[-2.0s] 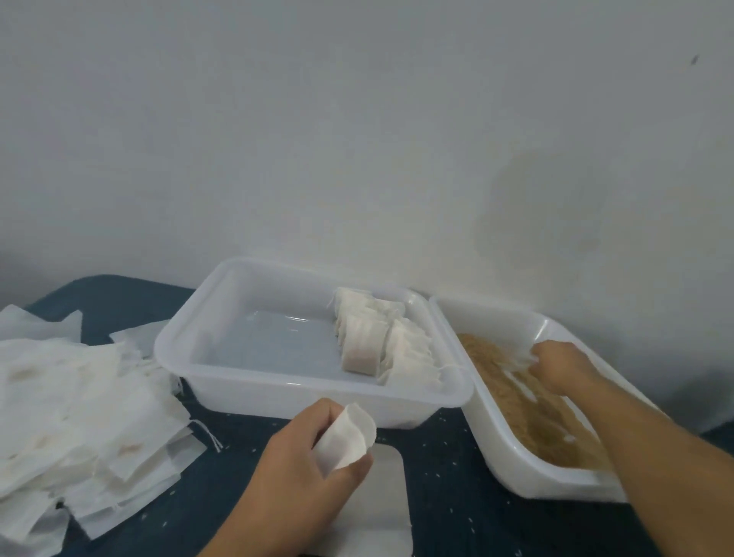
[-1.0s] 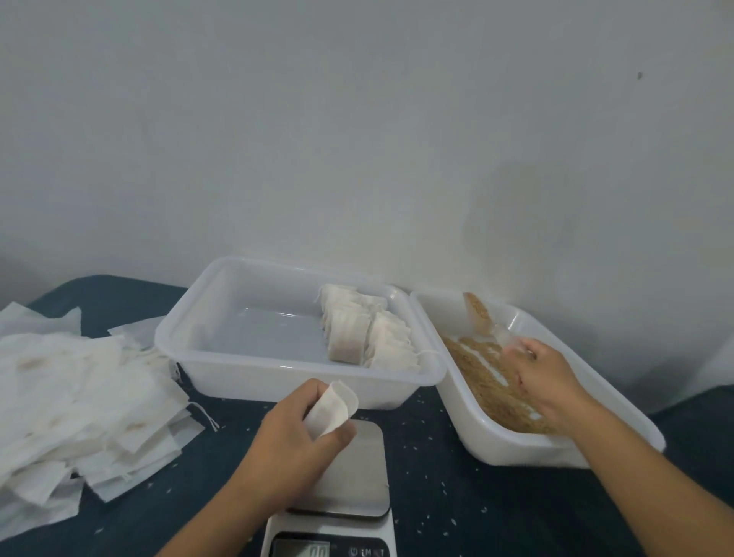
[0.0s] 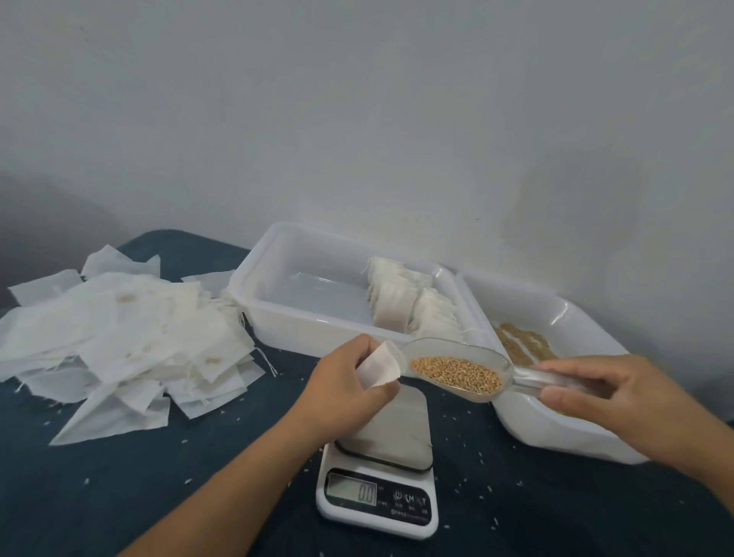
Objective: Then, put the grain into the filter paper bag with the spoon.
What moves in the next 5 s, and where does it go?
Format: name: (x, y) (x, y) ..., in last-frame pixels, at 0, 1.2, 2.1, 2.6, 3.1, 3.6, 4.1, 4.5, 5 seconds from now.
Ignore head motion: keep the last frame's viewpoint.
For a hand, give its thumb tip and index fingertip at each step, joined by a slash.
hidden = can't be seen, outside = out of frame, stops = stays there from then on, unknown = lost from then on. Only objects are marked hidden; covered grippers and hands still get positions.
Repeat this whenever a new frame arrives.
clear plastic scoop: (476, 372) (472, 380) (473, 380) (462, 358) (401, 305) (364, 321) (439, 333) (434, 292) (393, 277)
white filter paper bag: (378, 368) (387, 384) (385, 380) (373, 358) (350, 354) (306, 325) (314, 323) (371, 371) (375, 398)
left hand: (396, 381)/(383, 369) (403, 398)/(394, 377) (406, 392)/(394, 373) (403, 367)/(395, 358) (377, 337)/(376, 330) (331, 317)/(320, 306) (341, 320)/(330, 313) (405, 362)/(404, 360) (420, 384)/(424, 386)
right hand: (550, 398)/(530, 364) (540, 396)/(522, 368) (546, 394)/(524, 364) (534, 388)/(509, 363) (426, 374)/(423, 363) (361, 401)/(366, 394) (429, 406)/(439, 405) (431, 364)/(443, 363) (402, 358)/(413, 359)

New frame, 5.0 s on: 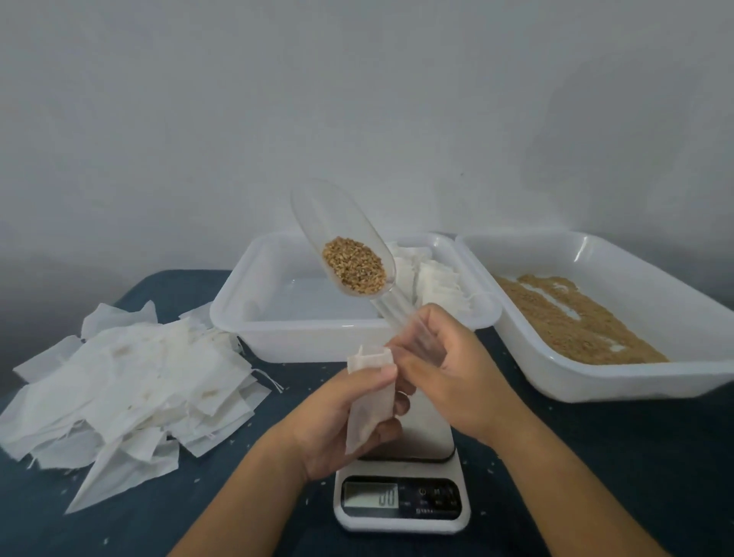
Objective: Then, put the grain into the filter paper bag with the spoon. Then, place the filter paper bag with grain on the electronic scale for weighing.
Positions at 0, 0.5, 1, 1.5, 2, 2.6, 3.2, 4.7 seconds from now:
clear plastic scoop: (358, 264) (418, 246) (422, 249) (394, 291) (427, 272) (442, 267) (449, 265) (389, 279)
white filter paper bag: (370, 396) (406, 364) (409, 364) (402, 388) (408, 389) (406, 391) (406, 391) (426, 391)
left hand: (406, 374)/(416, 373) (408, 361)/(422, 364) (396, 358)/(407, 368) (382, 375)/(373, 387) (367, 354)/(362, 360) (360, 355)/(358, 361) (368, 358)/(366, 357) (430, 400)/(407, 344)
right hand: (388, 348)/(401, 346) (433, 328)/(454, 334) (436, 329)/(457, 334) (419, 348)/(439, 352) (443, 329)/(452, 335) (459, 322)/(469, 327) (464, 319)/(471, 322) (428, 357)/(444, 354)

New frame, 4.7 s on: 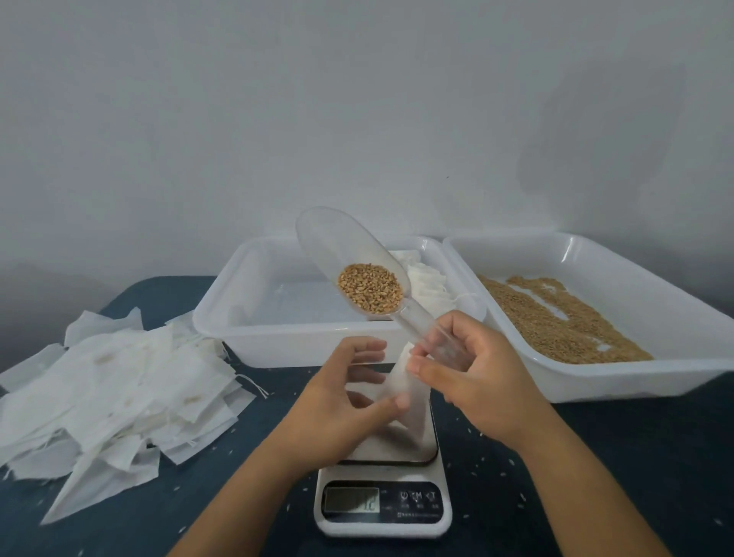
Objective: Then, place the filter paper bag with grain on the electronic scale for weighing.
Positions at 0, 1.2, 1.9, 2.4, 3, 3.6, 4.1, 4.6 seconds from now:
clear plastic scoop: (367, 281) (409, 330) (393, 330) (395, 330) (394, 334) (407, 331) (397, 268) (355, 279)
white filter paper bag: (407, 393) (335, 341) (345, 350) (348, 352) (348, 354) (344, 348) (340, 341) (367, 368)
left hand: (408, 402)/(388, 346) (345, 357)/(326, 361) (346, 364)/(339, 356) (348, 369)/(341, 359) (347, 368)/(342, 360) (352, 362)/(340, 360) (361, 358)/(347, 352) (391, 385)/(378, 377)
right hand: (407, 358)/(422, 355) (512, 343)/(481, 313) (470, 324)/(454, 302) (474, 320)/(454, 301) (476, 321)/(456, 300) (497, 340)/(469, 311) (454, 337)/(441, 314) (383, 353)/(399, 354)

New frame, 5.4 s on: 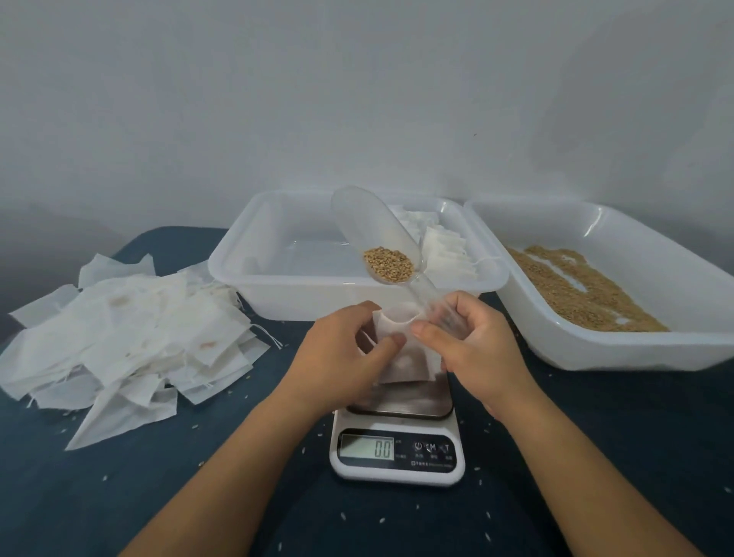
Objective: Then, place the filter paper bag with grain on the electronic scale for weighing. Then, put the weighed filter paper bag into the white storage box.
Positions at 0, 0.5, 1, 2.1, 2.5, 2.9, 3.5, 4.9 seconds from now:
clear plastic scoop: (388, 253) (429, 229) (437, 225) (545, 202) (564, 297) (569, 310) stops
white filter paper bag: (405, 347) (397, 343) (398, 344) (390, 334) (384, 319) (374, 299) (382, 273) (397, 254)
left hand: (399, 332)/(389, 335) (355, 302)/(351, 319) (345, 296)/(344, 311) (383, 323)/(375, 288) (381, 317)/(375, 285) (368, 303)/(357, 278) (366, 282)/(331, 256) unknown
right hand: (412, 322)/(427, 327) (435, 297)/(451, 302) (445, 294)/(459, 301) (576, 238)/(589, 239) (572, 301)/(586, 322) (540, 259)/(544, 240) (384, 252)/(385, 247) (180, 308)/(177, 295)

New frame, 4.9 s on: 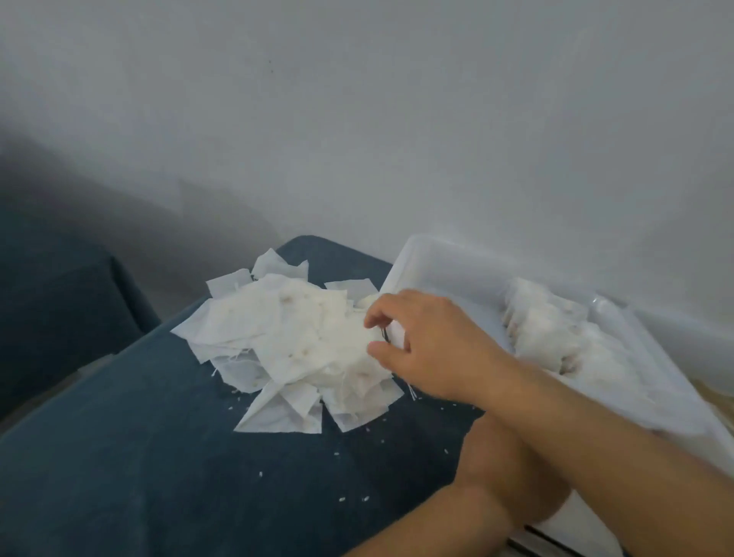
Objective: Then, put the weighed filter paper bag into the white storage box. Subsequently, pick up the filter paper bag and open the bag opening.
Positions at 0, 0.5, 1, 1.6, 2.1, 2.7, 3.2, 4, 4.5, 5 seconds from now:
white filter paper bag: (300, 354) (288, 346) (516, 343) (636, 453) (614, 451) (577, 445) (584, 453) (612, 454) (603, 449) (607, 431)
right hand: (368, 339)/(365, 324) (302, 349)/(303, 358) (580, 340)/(537, 325) (634, 411)/(603, 432) (603, 421)/(598, 444) (578, 432)/(583, 461) (576, 455)/(581, 430) (660, 436)/(639, 449) (637, 421)/(616, 420) (640, 413)/(620, 432)

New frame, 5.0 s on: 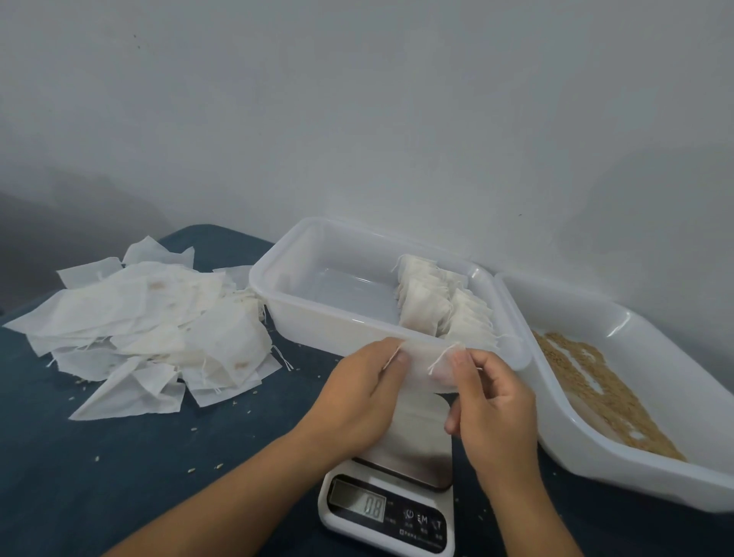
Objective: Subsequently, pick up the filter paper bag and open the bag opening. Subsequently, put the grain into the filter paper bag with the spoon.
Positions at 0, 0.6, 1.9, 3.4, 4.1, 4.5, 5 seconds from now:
clear plastic scoop: (593, 416) (593, 416) (593, 416) (637, 403) (572, 377) (545, 340) (542, 308)
white filter paper bag: (427, 368) (414, 382) (413, 388) (404, 371) (409, 379) stops
left hand: (398, 351)/(411, 369) (427, 381)/(439, 371) (432, 421)/(430, 400) (422, 395)/(406, 379) (428, 401)/(414, 387) (422, 400)/(414, 381) (422, 400)/(416, 382)
right hand: (455, 350)/(442, 368) (442, 370)/(412, 383) (477, 372)/(448, 363) (666, 400)/(685, 399) (605, 377)/(631, 399) (552, 349)/(558, 359) (565, 323)/(570, 324)

